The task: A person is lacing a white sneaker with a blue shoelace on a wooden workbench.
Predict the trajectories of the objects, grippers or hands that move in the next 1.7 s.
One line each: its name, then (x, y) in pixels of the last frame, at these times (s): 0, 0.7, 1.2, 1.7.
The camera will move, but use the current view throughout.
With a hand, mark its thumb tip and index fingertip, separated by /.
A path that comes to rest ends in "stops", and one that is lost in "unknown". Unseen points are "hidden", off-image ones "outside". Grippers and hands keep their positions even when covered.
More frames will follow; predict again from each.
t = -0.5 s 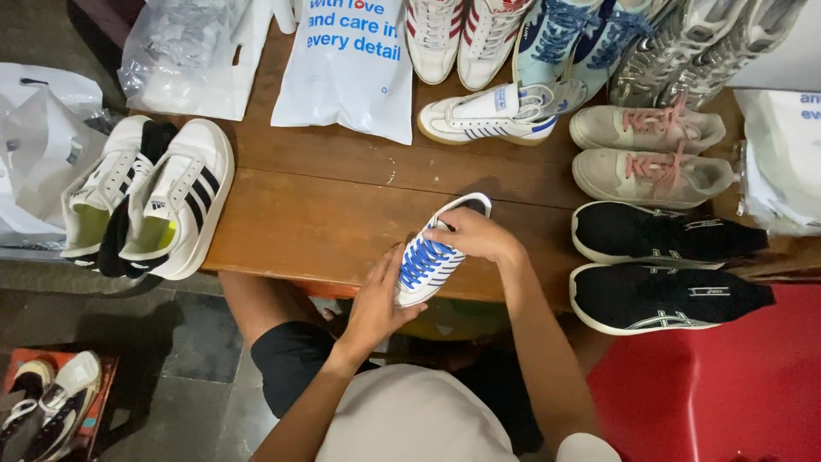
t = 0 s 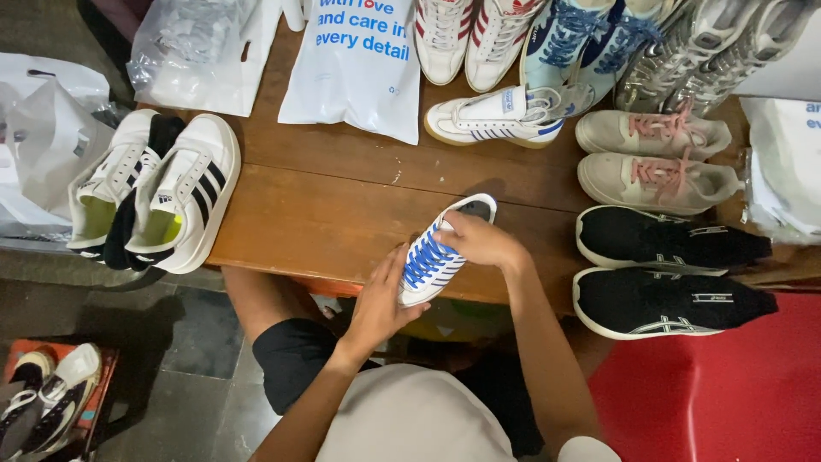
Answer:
white sneaker with blue laces: (441, 253) (442, 246) (438, 232) (441, 220)
left hand: (428, 309)/(407, 243) (433, 301)/(408, 241) (443, 300)/(401, 238) (449, 290)/(413, 230)
right hand: (435, 239)/(440, 237) (442, 214)/(442, 220) (474, 209)/(483, 192) (450, 243)/(467, 214)

